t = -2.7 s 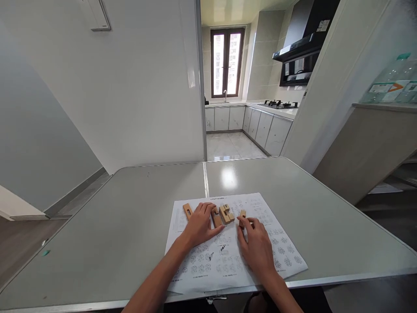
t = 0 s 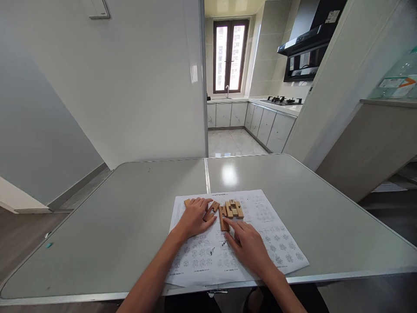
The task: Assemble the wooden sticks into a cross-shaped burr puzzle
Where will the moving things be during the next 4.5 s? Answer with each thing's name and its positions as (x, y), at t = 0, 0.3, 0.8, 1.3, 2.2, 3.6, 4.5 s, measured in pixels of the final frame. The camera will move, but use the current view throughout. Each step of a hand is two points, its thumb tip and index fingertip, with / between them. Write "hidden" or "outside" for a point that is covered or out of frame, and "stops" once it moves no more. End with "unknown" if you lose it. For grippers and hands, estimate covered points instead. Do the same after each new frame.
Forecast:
brown slotted wooden slat: (188, 204) (188, 204) hidden hidden (193, 210) (221, 210) (226, 210)
brown notched wooden slat: (223, 218) (223, 222) (224, 231) (221, 235) (223, 239) (221, 235) (224, 230)
left hand: (215, 217)/(215, 203) (216, 216)/(215, 204) (198, 201)/(196, 195) (197, 200)/(196, 196) (194, 196)/(199, 195) (216, 206)/(219, 204) (219, 212)/(222, 208)
right hand: (228, 233)/(224, 220) (227, 233)/(224, 221) (226, 243)/(225, 236) (224, 247)/(223, 241) (222, 253)/(226, 243) (223, 250)/(220, 236) (225, 246)/(224, 234)

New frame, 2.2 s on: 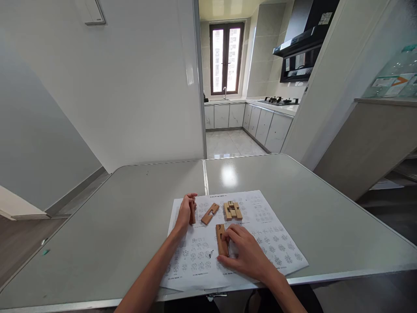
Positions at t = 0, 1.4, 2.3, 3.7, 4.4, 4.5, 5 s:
brown slotted wooden slat: (192, 212) (219, 212) (224, 212) (224, 214) (224, 214) (224, 214) (229, 219)
brown notched wooden slat: (222, 241) (220, 237) (222, 232) (223, 230) (224, 229) (224, 228) (227, 221)
left hand: (192, 199)/(197, 197) (214, 208)/(217, 206) (217, 214)/(220, 210) (218, 215)/(218, 214) (217, 214)/(217, 213) (217, 213)/(218, 213) (224, 219)/(224, 220)
right hand: (221, 256)/(225, 245) (222, 253)/(219, 238) (223, 248)/(223, 236) (224, 244)/(224, 231) (225, 242)/(229, 239) (225, 242)/(229, 240) (229, 233)/(233, 235)

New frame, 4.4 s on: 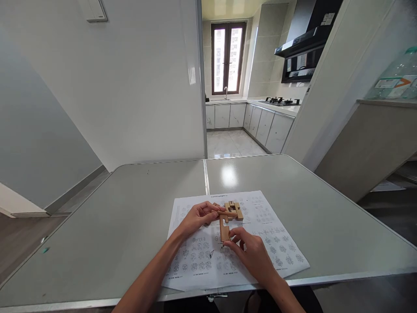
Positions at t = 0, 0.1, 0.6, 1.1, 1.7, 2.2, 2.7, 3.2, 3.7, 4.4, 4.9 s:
brown slotted wooden slat: (225, 214) (226, 214) (231, 219) (233, 221) (232, 224) (234, 222) (230, 224) (230, 223) (235, 219) (231, 224) (228, 224)
brown notched wooden slat: (225, 229) (225, 228) (229, 221) (230, 216) (230, 219) (232, 219) (228, 221) (228, 220) (232, 218) (228, 221) (230, 225)
brown notched wooden slat: (215, 205) (215, 205) (215, 205) (215, 205) (215, 205) (215, 205) (211, 209) (210, 208) (211, 208) (204, 198) (217, 204)
left hand: (218, 214)/(218, 213) (218, 213)/(219, 213) (226, 219)/(225, 220) (229, 228)/(224, 228) (216, 206)/(216, 210) (225, 217)/(228, 224) (214, 211)/(214, 211) (212, 212)/(213, 211) (213, 213)/(210, 211) (208, 199)/(208, 210) (217, 208)/(226, 210)
right hand: (226, 242)/(230, 239) (226, 242)/(230, 240) (230, 233)/(234, 235) (232, 231)/(230, 238) (233, 230)/(232, 235) (235, 229)/(231, 232) (234, 230)/(231, 236) (234, 230)/(231, 235) (238, 225)/(234, 228) (234, 230)/(233, 234) (231, 232)/(233, 237)

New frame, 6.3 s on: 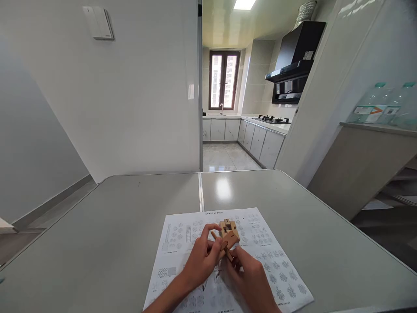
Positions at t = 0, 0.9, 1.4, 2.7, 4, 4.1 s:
brown slotted wooden slat: (222, 255) (224, 256) (221, 256) (232, 246) (231, 245) (237, 246)
brown notched wooden slat: (224, 248) (221, 246) (221, 248) (223, 251) (231, 252) (237, 253)
brown notched wooden slat: (227, 243) (230, 246) (228, 247) (227, 252) (227, 255) (235, 257)
left hand: (223, 237)/(223, 235) (235, 274)/(224, 223) (232, 267)/(224, 225) stops
right hand: (226, 258)/(231, 268) (233, 251)/(232, 258) (230, 256)/(228, 260) (231, 257)/(231, 261) (239, 261)/(238, 262) (247, 259)/(246, 260)

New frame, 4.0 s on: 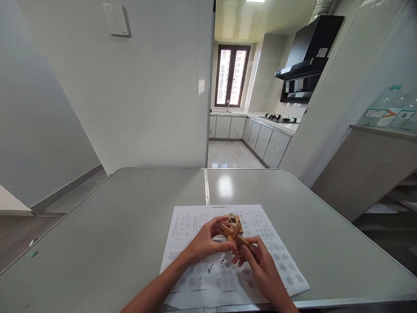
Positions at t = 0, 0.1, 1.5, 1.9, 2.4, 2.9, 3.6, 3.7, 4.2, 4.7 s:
brown slotted wooden slat: (237, 232) (242, 233) (259, 209) (257, 209) (255, 207) (255, 208) (259, 206) stops
brown notched wooden slat: (237, 238) (242, 239) (260, 211) (258, 209) (256, 208) (256, 208) stops
brown notched wooden slat: (233, 241) (240, 243) (259, 212) (257, 210) (255, 209) (255, 209) (259, 208) stops
pale notched wooden stick: (238, 222) (238, 222) (238, 222) (238, 222) (238, 222) (238, 222) (238, 222) (238, 222) (239, 224) (229, 229)
pale notched wooden stick: hidden hidden (228, 224) (228, 224) (228, 224) (228, 224) (228, 224) (228, 224) (228, 224) (218, 227)
pale notched wooden stick: (233, 221) (233, 221) (233, 221) (233, 221) (233, 221) (233, 221) (233, 221) (233, 221) (233, 221) (226, 226)
left hand: (234, 250)/(231, 219) (235, 251)/(231, 217) (224, 231)/(227, 235) (225, 232)/(227, 234) (225, 232)/(227, 235) (225, 232)/(227, 235) (224, 231)/(226, 234) (224, 230)/(226, 233) (224, 229)/(225, 232) (226, 241)/(224, 216)
right hand: (244, 246)/(242, 249) (251, 246)/(249, 247) (263, 210)/(268, 214) (261, 209)/(264, 212) (259, 208)/(261, 211) (261, 209)/(261, 213) (253, 231)/(257, 235) (250, 233)/(252, 236) (236, 239)/(239, 223) (236, 246)/(229, 235)

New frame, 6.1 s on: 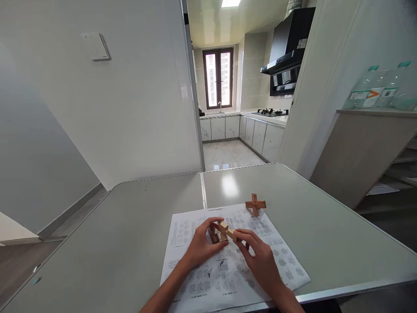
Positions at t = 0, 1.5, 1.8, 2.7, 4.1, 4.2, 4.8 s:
pale notched wooden stick: (220, 229) (215, 226) (216, 225) (213, 222) stops
pale notched wooden stick: (214, 237) (214, 237) (214, 237) (214, 237) (218, 223) (218, 222) (225, 230)
left hand: (227, 243)/(224, 221) (222, 237)/(215, 216) (221, 236)/(215, 214) (218, 226)/(208, 214) (221, 229)/(220, 218) (220, 227)/(218, 216) (227, 237)/(229, 229)

